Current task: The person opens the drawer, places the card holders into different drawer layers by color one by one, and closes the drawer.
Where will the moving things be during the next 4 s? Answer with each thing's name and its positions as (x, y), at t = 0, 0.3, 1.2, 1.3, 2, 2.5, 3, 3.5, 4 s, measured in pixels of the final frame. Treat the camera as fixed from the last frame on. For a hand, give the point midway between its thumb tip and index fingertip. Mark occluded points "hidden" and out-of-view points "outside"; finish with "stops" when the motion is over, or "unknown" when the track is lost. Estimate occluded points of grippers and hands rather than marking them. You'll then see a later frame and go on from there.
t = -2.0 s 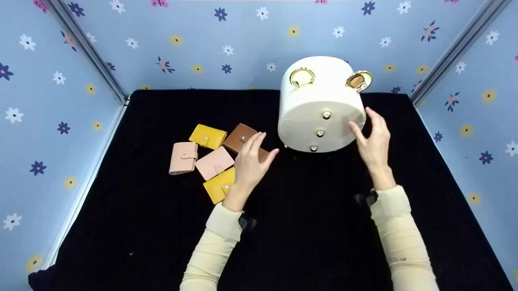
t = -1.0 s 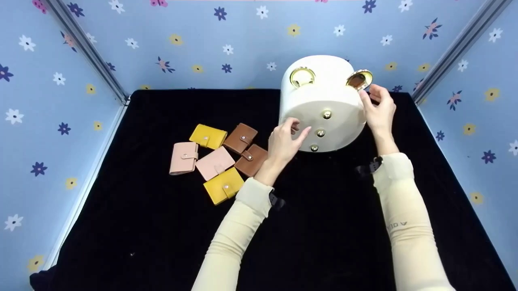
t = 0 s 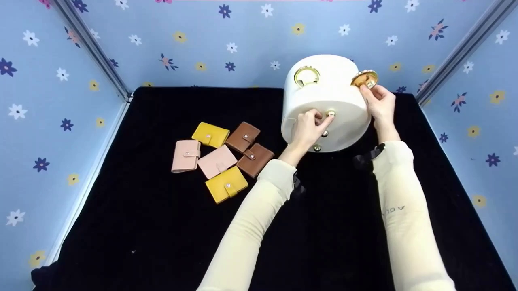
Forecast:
white arched drawer with gold knob: (330, 112) (330, 111) (329, 110) (330, 110) (330, 120) (330, 127) (330, 131) stops
left hand: (323, 115) (325, 116) (326, 116) (326, 117) (327, 131) (328, 139) (330, 145) (330, 149) (330, 151)

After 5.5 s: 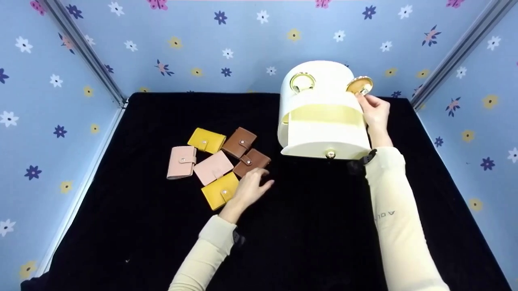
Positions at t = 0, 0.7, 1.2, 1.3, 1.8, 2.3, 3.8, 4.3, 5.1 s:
yellow card holder: (220, 191) (220, 191) (220, 191) (220, 191) (224, 189) (225, 188) (248, 167) (265, 150) (301, 120)
left hand: (265, 172) (244, 175) (233, 178) (232, 179) (231, 182) (231, 181) (248, 163) (265, 145) (301, 114)

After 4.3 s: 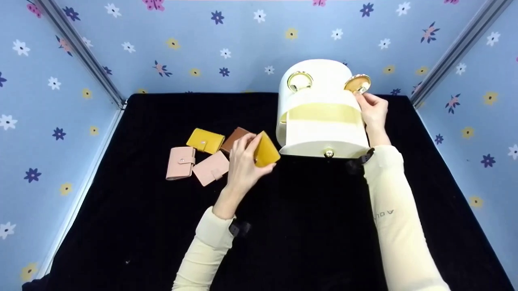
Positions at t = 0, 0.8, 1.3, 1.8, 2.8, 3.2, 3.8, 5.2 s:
yellow card holder: (262, 150) (297, 119) (313, 108) (323, 109) (316, 129) stops
left hand: (263, 145) (299, 113) (317, 103) (327, 103) (322, 108) (306, 106) (275, 104) (216, 117)

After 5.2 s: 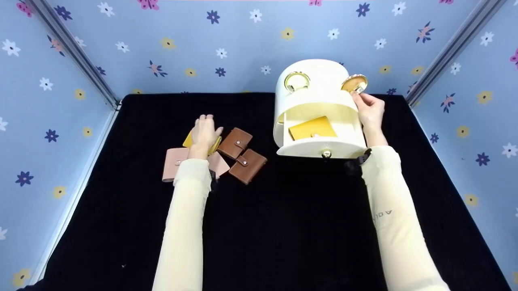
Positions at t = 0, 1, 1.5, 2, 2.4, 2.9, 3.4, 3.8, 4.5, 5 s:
yellow card holder: (202, 141) (202, 141) (202, 141) (202, 141) (204, 140) (203, 141) (202, 138) (202, 133) (213, 127) (224, 122)
left hand: (212, 118) (199, 136) (197, 139) (200, 138) (201, 138) (200, 139) (199, 137) (199, 132) (211, 125) (220, 121)

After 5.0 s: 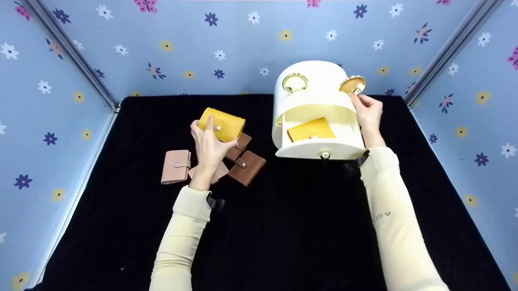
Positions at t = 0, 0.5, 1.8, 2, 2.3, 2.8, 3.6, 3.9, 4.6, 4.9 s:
yellow card holder: (222, 124) (239, 124) (299, 109) (307, 109) (315, 109) (319, 111) (330, 126) stops
left hand: (219, 123) (236, 122) (296, 108) (304, 108) (313, 108) (317, 108) (315, 115) (316, 123) (318, 144) (318, 150)

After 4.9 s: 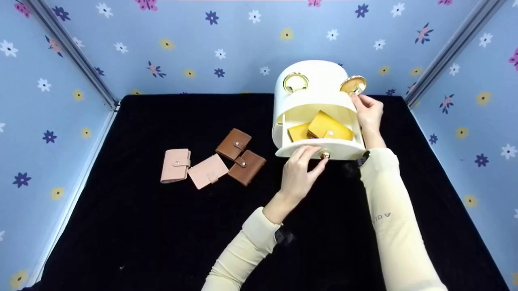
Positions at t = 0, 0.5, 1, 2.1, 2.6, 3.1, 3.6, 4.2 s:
white arched drawer with gold knob: (321, 141) (320, 141) (320, 137) (320, 116) stops
left hand: (319, 150) (320, 153) (319, 147) (318, 122) (317, 117) (314, 122) (310, 133) (311, 140)

